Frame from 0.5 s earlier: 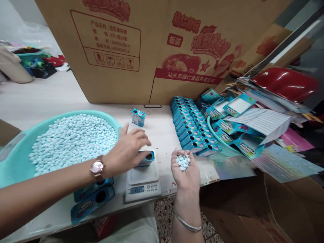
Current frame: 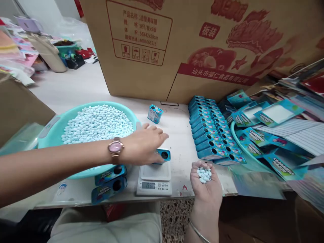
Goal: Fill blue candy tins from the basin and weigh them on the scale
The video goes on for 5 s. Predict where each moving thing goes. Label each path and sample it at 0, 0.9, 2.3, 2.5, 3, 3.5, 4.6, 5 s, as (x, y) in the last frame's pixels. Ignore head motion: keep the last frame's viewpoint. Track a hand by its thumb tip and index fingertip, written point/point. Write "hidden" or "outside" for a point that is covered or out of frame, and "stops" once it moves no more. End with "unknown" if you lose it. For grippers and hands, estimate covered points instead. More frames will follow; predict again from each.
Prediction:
blue candy tin: (161, 157) (160, 156) (149, 118) stops
pair of blue candy tins: (110, 183) (110, 183) (110, 183) (110, 183) (110, 183) (110, 186) (26, 179) (74, 126)
handful of pale blue candies: (204, 175) (200, 171) (200, 174) (202, 175) (188, 174) (184, 175) (124, 148) hidden
left hand: (166, 160)/(166, 142) (159, 164)/(164, 146) (156, 108)/(153, 110) (152, 108)/(145, 103) (114, 211)/(121, 185) (110, 196)/(119, 181) (30, 177)/(14, 143) (59, 139)/(78, 124)
right hand: (208, 167)/(212, 168) (205, 162)/(208, 165) (205, 165)/(208, 166) (205, 168)/(209, 168) (193, 163)/(195, 166) (188, 163)/(191, 165) (124, 133)/(125, 137) (84, 108)/(85, 108)

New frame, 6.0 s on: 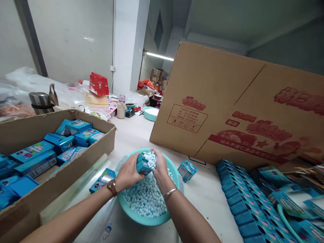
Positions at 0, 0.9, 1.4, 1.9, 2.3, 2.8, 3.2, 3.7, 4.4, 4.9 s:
pair of blue candy tins: (144, 164) (141, 168) (145, 168) (143, 175) (141, 170) (148, 175) (149, 165) (149, 164) (147, 168) (150, 166)
left hand: (142, 174)/(143, 155) (136, 177)/(142, 162) (141, 177)/(143, 159) (142, 181)/(143, 162) (134, 178)/(144, 168) (142, 181)/(148, 170) (147, 176)/(147, 158) (146, 175)/(149, 158) (144, 177)/(146, 159) (146, 177)/(149, 161)

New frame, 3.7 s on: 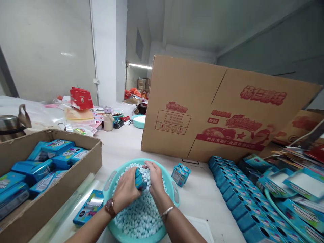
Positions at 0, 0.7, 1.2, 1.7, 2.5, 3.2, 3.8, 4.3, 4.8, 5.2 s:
pair of blue candy tins: (140, 179) (138, 183) (141, 181) (140, 186) (139, 191) (128, 190) (123, 197) (113, 209) outside outside
left hand: (137, 192)/(138, 172) (135, 195)/(136, 173) (137, 194)/(139, 175) (137, 196)/(139, 176) (138, 202)/(139, 177) (135, 205)/(129, 176) (128, 207)/(123, 179) (122, 227)/(120, 215) unknown
right hand: (148, 164)/(145, 165) (146, 166)/(143, 167) (146, 168)/(143, 169) (146, 169)/(143, 171) (151, 165)/(143, 168) (159, 165)/(151, 167) (160, 184)/(156, 181) (193, 219)/(187, 216) outside outside

